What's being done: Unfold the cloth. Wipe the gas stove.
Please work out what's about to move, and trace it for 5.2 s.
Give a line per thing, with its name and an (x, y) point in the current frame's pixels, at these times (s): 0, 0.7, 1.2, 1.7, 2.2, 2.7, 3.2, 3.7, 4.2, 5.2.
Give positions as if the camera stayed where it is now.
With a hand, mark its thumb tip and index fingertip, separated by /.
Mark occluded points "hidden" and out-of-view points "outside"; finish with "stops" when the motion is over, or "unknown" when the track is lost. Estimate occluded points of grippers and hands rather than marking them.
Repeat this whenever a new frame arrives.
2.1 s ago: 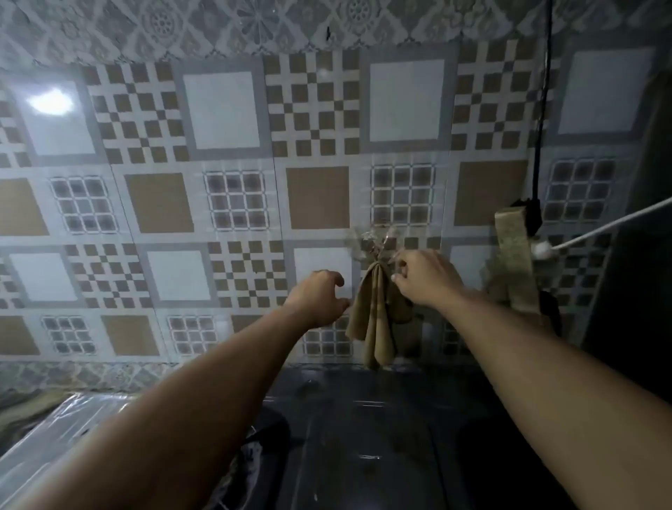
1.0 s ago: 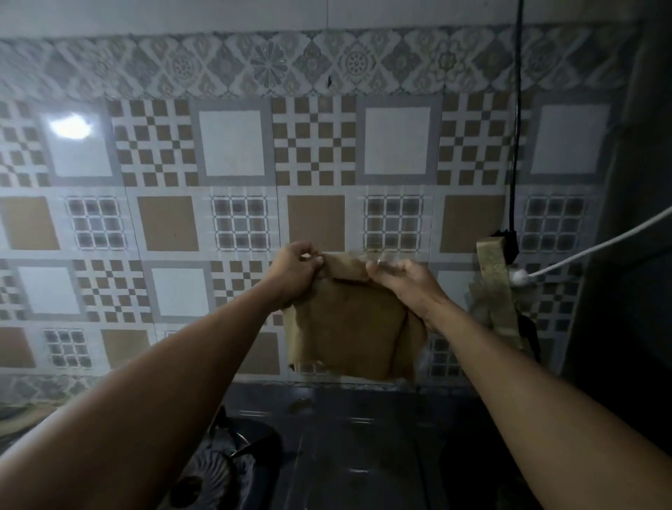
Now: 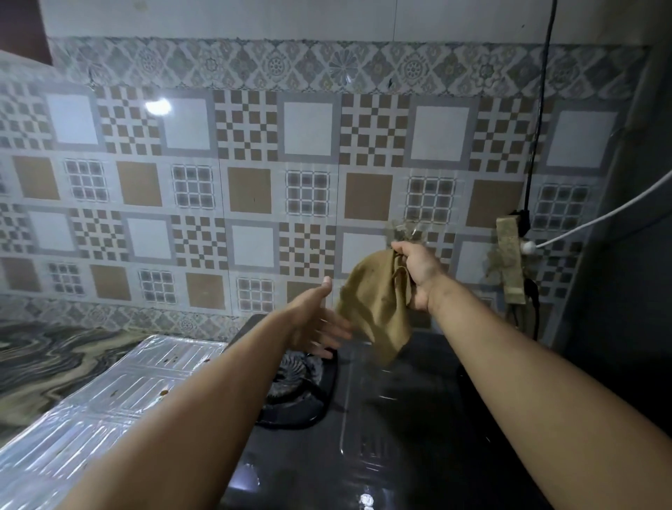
tan cloth: (378, 300) (358, 300) (357, 294) (368, 290) (366, 298) (356, 301) (365, 309) (401, 310) (372, 336) (311, 331)
left hand: (329, 280)/(351, 334) (316, 281)/(307, 259) (306, 262)/(294, 240) (319, 270)/(323, 258) (317, 261)/(321, 261) (363, 253)/(361, 275) (372, 296)/(372, 294) (288, 332)/(275, 331) (265, 337)/(220, 331) (251, 337)/(212, 339)
right hand: (391, 245)/(377, 264) (379, 274)/(383, 274) (395, 262)/(407, 256) (408, 269)/(407, 259) (403, 269)/(399, 272) (409, 235)/(350, 280) (396, 276)/(356, 301) (396, 302)/(391, 303) (374, 337)/(375, 322) (317, 331)/(306, 321)

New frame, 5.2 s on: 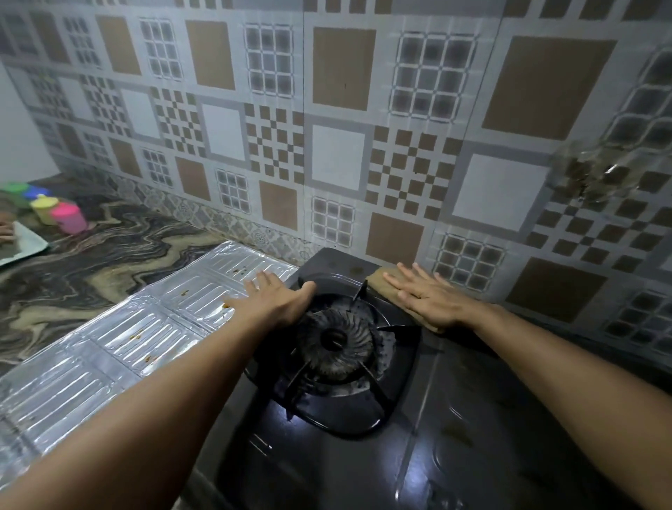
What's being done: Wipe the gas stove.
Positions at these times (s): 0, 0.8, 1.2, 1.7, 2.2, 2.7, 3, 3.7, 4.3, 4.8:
tan cloth: (388, 287) (335, 265) (307, 266) (311, 269) (388, 287) (423, 331) (416, 314) (407, 405) (326, 488) (231, 458)
left hand: (310, 280)/(268, 269) (306, 274)/(264, 264) (306, 273)/(265, 257) (305, 274)/(246, 256) (303, 274)/(257, 256) (307, 275)/(259, 264) (328, 286)/(298, 258) (337, 306)/(316, 278) (287, 317)/(283, 311) (279, 319)/(274, 311)
right hand: (398, 290)/(385, 272) (330, 273)/(328, 242) (312, 273)/(299, 258) (313, 271)/(302, 255) (403, 296)/(389, 275) (430, 346)/(419, 320) (426, 328)/(421, 298) (413, 427)/(413, 369) outside/(333, 453) (235, 506)/(250, 425)

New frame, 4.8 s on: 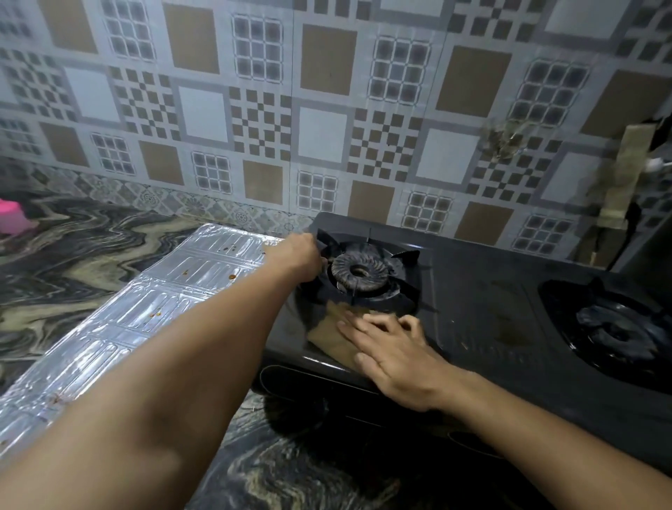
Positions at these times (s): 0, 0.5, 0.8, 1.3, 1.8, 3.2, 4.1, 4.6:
tan cloth: (338, 335) (283, 325) (264, 291) (260, 307) (303, 272) (371, 228) (522, 270) (523, 255)
left hand: (321, 258)/(311, 255) (243, 300)/(248, 307) (220, 351)/(249, 347) (259, 336)/(256, 346) (260, 314)/(254, 333) (320, 229)/(307, 227) (433, 246)/(417, 235) (482, 257)/(466, 242)
right hand: (358, 353)/(339, 318) (297, 339)/(287, 306) (265, 301)/(275, 274) (267, 317)/(265, 290) (291, 252)/(277, 243) (371, 221)/(363, 217) (524, 255)/(512, 249) (528, 248)/(523, 241)

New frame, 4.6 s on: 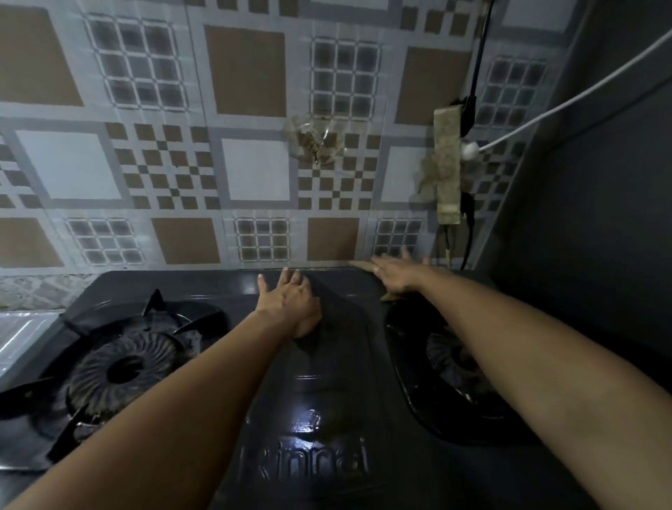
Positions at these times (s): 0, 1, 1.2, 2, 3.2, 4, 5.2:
tan cloth: (376, 272) (391, 278) (386, 284) (378, 265) (423, 280) (488, 293) (587, 393)
left hand: (318, 295)/(304, 275) (310, 285)/(300, 265) (311, 285)/(299, 265) (311, 285)/(299, 264) (313, 287)/(299, 278) (449, 310)/(450, 281) (519, 367)/(476, 316)
right hand: (376, 265)/(376, 255) (392, 278)/(381, 262) (375, 276)/(377, 269) (399, 257)/(375, 252) (424, 280)/(445, 264) (513, 307)/(498, 301) (611, 415)/(594, 398)

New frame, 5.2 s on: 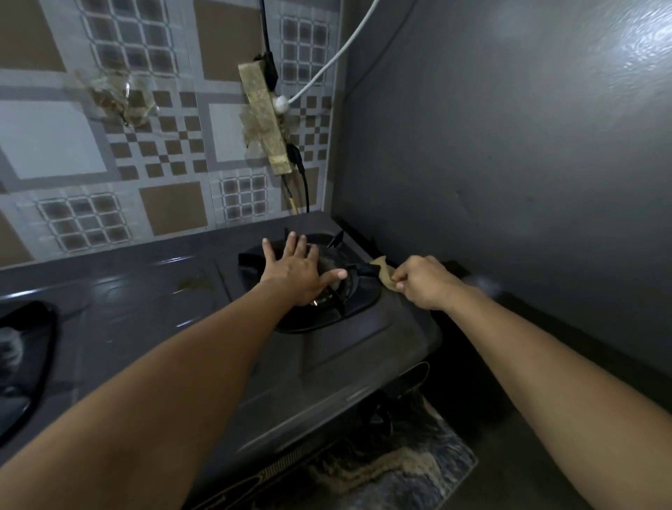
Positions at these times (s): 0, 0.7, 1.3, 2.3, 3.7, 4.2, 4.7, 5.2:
tan cloth: (386, 273) (384, 316) (376, 329) (391, 305) (227, 365) (213, 292) (117, 293) (125, 301)
left hand: (341, 269)/(312, 243) (350, 290)/(330, 265) (344, 287)/(318, 261) (343, 287)/(316, 262) (66, 295)/(29, 283) (11, 324)/(33, 311) outside/(18, 312) outside/(23, 316)
right hand: (399, 282)/(392, 276) (396, 329)/(378, 313) (383, 351)/(375, 320) (403, 323)/(403, 305) (219, 394)/(204, 340) (183, 295)/(194, 264) (79, 318)/(66, 286) (133, 313)/(129, 296)

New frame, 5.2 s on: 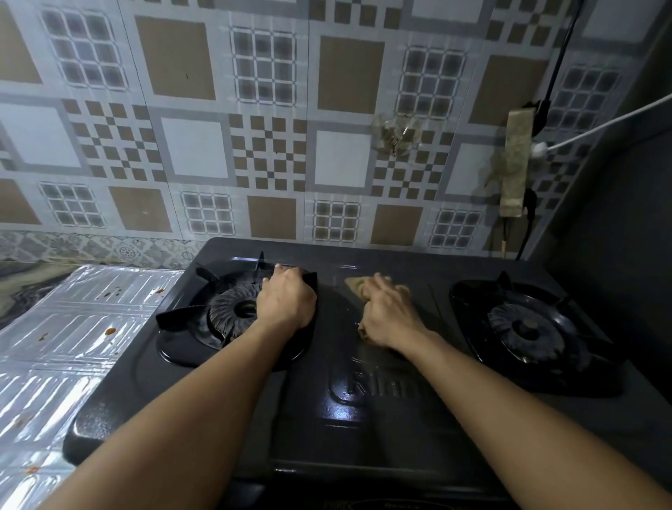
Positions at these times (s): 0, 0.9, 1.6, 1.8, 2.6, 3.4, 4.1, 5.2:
tan cloth: (362, 291) (390, 293) (400, 292) (391, 288) (326, 347) (330, 386) (437, 463) (655, 441)
left hand: (296, 284)/(304, 279) (296, 285)/(304, 277) (297, 283)/(305, 280) (299, 284)/(306, 277) (299, 290)/(303, 281) (302, 289)/(305, 276) (433, 355)/(438, 355) (460, 382)/(453, 367)
right hand: (368, 304)/(363, 288) (404, 278)/(388, 254) (403, 296)/(391, 274) (394, 289)/(385, 268) (325, 333)/(325, 301) (335, 386)/(341, 340) (449, 476)/(447, 418) outside

